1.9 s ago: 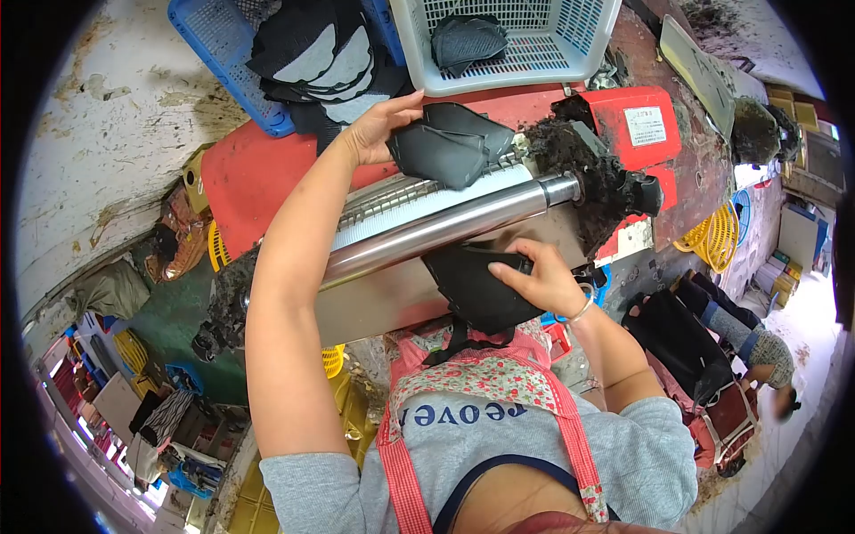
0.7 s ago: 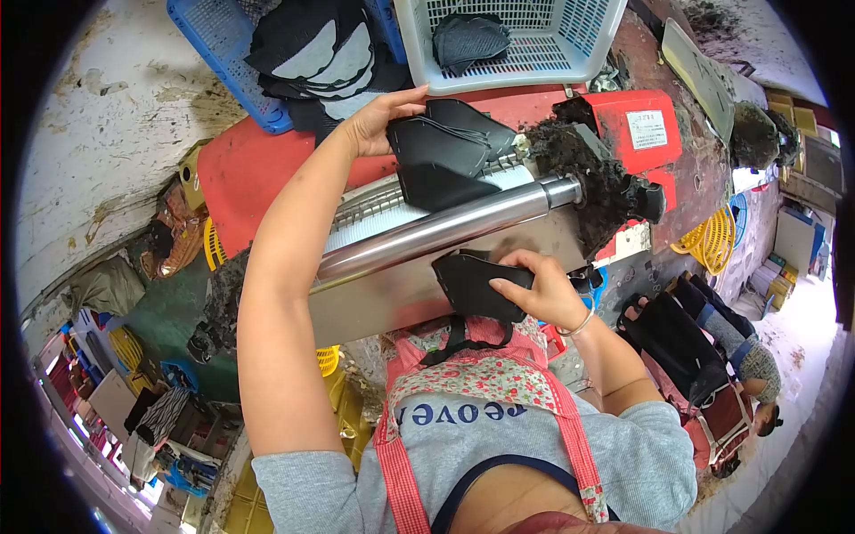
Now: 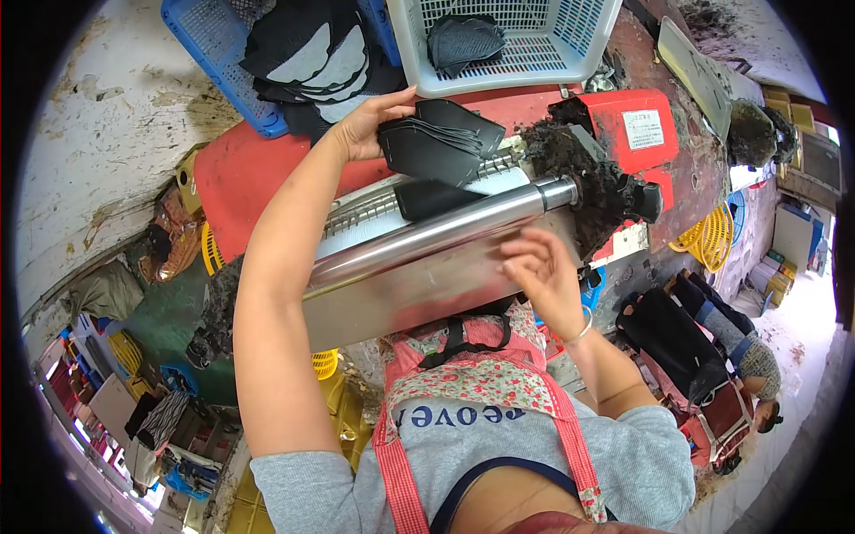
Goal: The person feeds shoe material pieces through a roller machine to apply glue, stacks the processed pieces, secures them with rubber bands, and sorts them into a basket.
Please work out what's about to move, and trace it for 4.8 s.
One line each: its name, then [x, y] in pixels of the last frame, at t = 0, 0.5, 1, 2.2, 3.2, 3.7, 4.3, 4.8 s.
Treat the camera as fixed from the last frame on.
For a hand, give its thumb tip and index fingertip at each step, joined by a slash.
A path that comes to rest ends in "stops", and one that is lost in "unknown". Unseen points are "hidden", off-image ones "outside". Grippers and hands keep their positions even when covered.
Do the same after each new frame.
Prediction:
stack of small black leather pieces: [441, 142] [465, 80] [484, 36] [476, 45] stops
stack of black shoe pieces: hidden hidden hidden [459, 316] [475, 404] [469, 383] [483, 304] [482, 294]
left hand: [410, 88]/[431, 120] [447, 83]/[461, 56] [460, 61]/[489, 40] [449, 345]/[440, 328] [468, 404]/[472, 369] [469, 398]/[457, 357] [412, 275]/[402, 242] [444, 146]/[455, 148]
right hand: [507, 267]/[519, 235] [513, 293]/[510, 284] [513, 316]/[511, 309] [476, 317]/[476, 291] [479, 426]/[466, 375] [467, 382]/[463, 354] [497, 291]/[505, 287] [497, 276]/[503, 271]

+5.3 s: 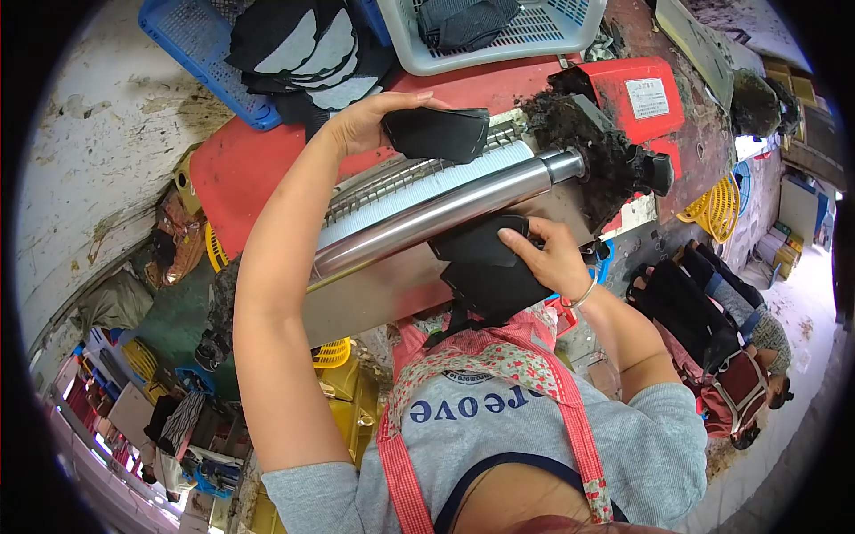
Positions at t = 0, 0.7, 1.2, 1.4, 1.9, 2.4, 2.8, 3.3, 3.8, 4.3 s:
stack of black shoe pieces: [490, 270] [484, 271] [481, 276] [481, 274] [478, 273] [477, 274] [477, 272] [475, 258] hidden hidden
stack of small black leather pieces: [437, 135] [433, 133] [437, 138] [436, 132] [436, 134] [434, 132] [429, 130] [429, 134] [427, 133] [479, 24]
left hand: [427, 95]/[449, 112] [423, 90]/[446, 111] [428, 84]/[446, 108] [428, 78]/[448, 107] [422, 77]/[447, 103] [423, 78]/[447, 103] [418, 75]/[443, 101] [417, 74]/[443, 100] [411, 89]/[441, 99] [455, 21]/outside
right hand: [504, 239]/[515, 241] [503, 245]/[511, 244] [494, 252]/[508, 246] [494, 250]/[507, 245] [494, 252]/[506, 243] [492, 246]/[509, 242] [490, 252]/[505, 248] [490, 254]/[505, 250] [496, 267]/[507, 239] [499, 269]/[504, 249]

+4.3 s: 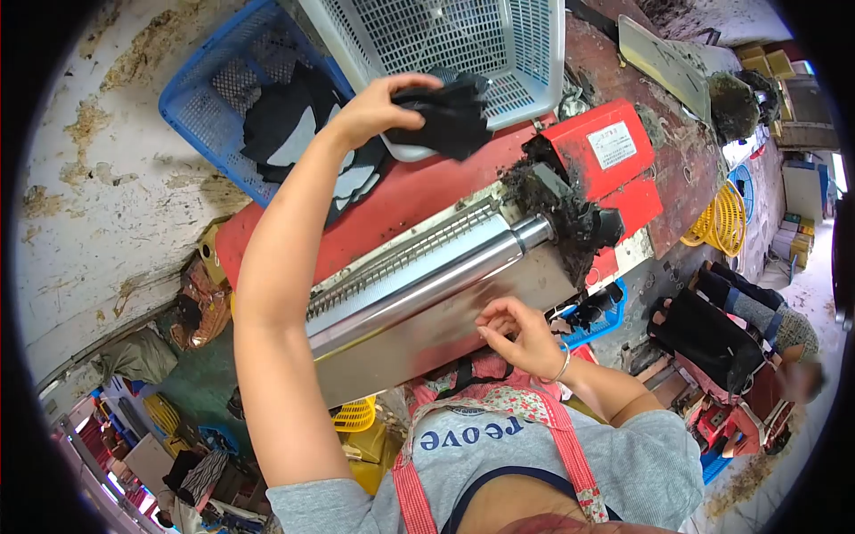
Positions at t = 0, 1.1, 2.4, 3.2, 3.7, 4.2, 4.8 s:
stack of small black leather pieces: [442, 117] [443, 96] [435, 97] [425, 118] stops
small bundle of black pieces: hidden hidden hidden [371, 378] [371, 378] [378, 377] [395, 441]
left hand: [419, 122]/[441, 87] [413, 69]/[422, 37] [416, 117]/[423, 79] [396, 420]/[400, 418] [378, 406]/[359, 398] [394, 392]/[374, 378] [405, 440]/[394, 430]
right hand: [483, 332]/[486, 314] [470, 105]/[500, 74] [650, 126]/[637, 116] [465, 402]/[469, 401] [407, 425]/[410, 421] [408, 419]/[411, 415] [405, 450]/[414, 443]

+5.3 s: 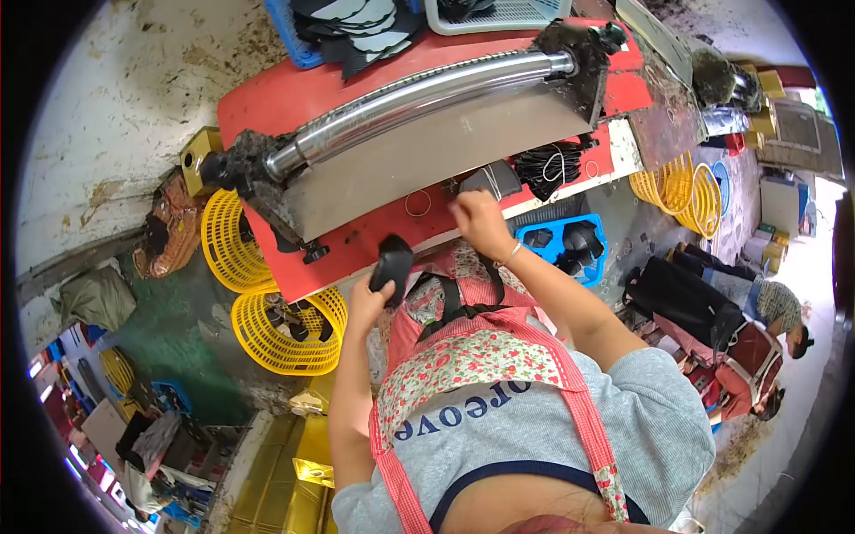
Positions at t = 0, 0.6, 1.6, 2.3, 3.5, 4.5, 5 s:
small bundle of black pieces: [391, 268] [379, 236] [366, 246] stops
thick bundle of long black pieces: [549, 167] [552, 163] [562, 230] [618, 258] [512, 165] [475, 196] [469, 218]
white rubber band: [553, 166] hidden [540, 237] hidden hidden hidden hidden
left hand: [391, 284]/[385, 274] [379, 254]/[339, 242] [568, 234]/[567, 230] [619, 268]/[618, 246] [477, 171]/[501, 160] [497, 220]/[482, 195] [390, 248]/[454, 201]
right hand: [454, 209]/[460, 209] [542, 150]/[576, 181] [584, 208]/[590, 224] [674, 143]/[671, 166] [563, 211]/[565, 200] [529, 237]/[534, 175] [531, 245]/[521, 227]

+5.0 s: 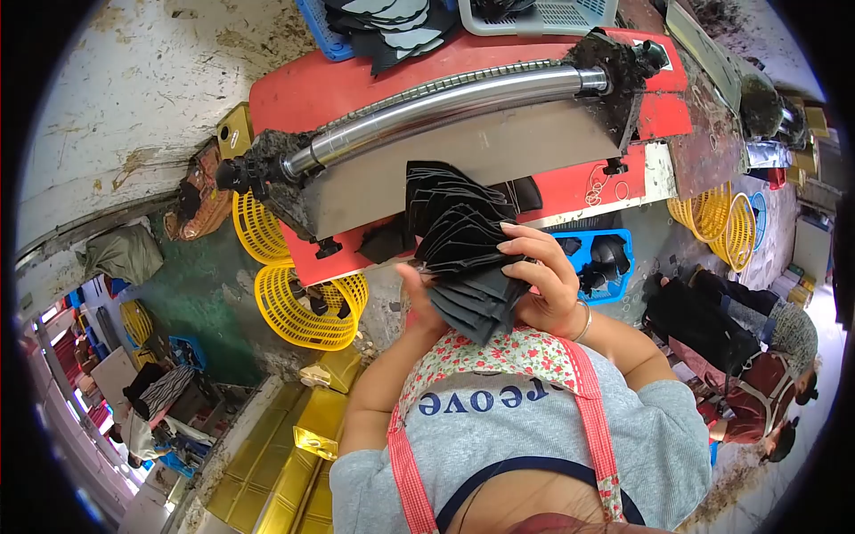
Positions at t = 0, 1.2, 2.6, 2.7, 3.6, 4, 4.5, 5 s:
thick bundle of long black pieces: [464, 247] [442, 256] [477, 236] [480, 234] [474, 245] [436, 268] [424, 284] [425, 307]
left hand: [385, 266]/[455, 224] [390, 275]/[440, 240] [444, 218]/[437, 220] [450, 219]/[433, 229] [383, 264]/[367, 251] [387, 265]/[375, 255] [385, 266]/[376, 259] [394, 314]/[399, 301]
right hand: [524, 281]/[510, 267] [482, 301]/[480, 285] [486, 262]/[480, 221] [487, 262]/[482, 216] [487, 269]/[483, 221] [457, 290]/[436, 250] [451, 303]/[418, 266] [452, 316]/[414, 293]

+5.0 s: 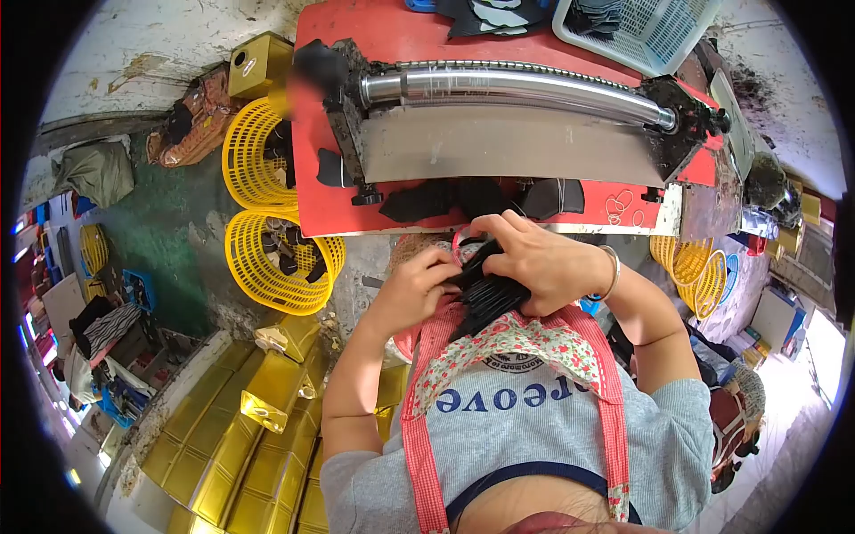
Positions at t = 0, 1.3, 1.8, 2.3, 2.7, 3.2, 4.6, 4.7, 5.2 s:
thick bundle of long black pieces: [492, 283] [606, 195] [553, 258] [541, 257] [526, 271] [526, 271] [529, 269] [536, 266] [523, 259]
left hand: [443, 285]/[457, 271] [523, 258]/[509, 212] [549, 246]/[548, 196] [536, 258]/[517, 211] [519, 275]/[514, 244] [521, 267]/[505, 235] [528, 277]/[517, 236] [540, 275]/[527, 220] [451, 185]/[505, 196]
right hand: [526, 297]/[493, 265] [625, 222]/[599, 187] [584, 251]/[555, 225] [577, 298]/[598, 276] [575, 317]/[586, 305] [579, 321]/[582, 320] [615, 280]/[621, 274] [615, 266]/[622, 238] [547, 282]/[531, 229]

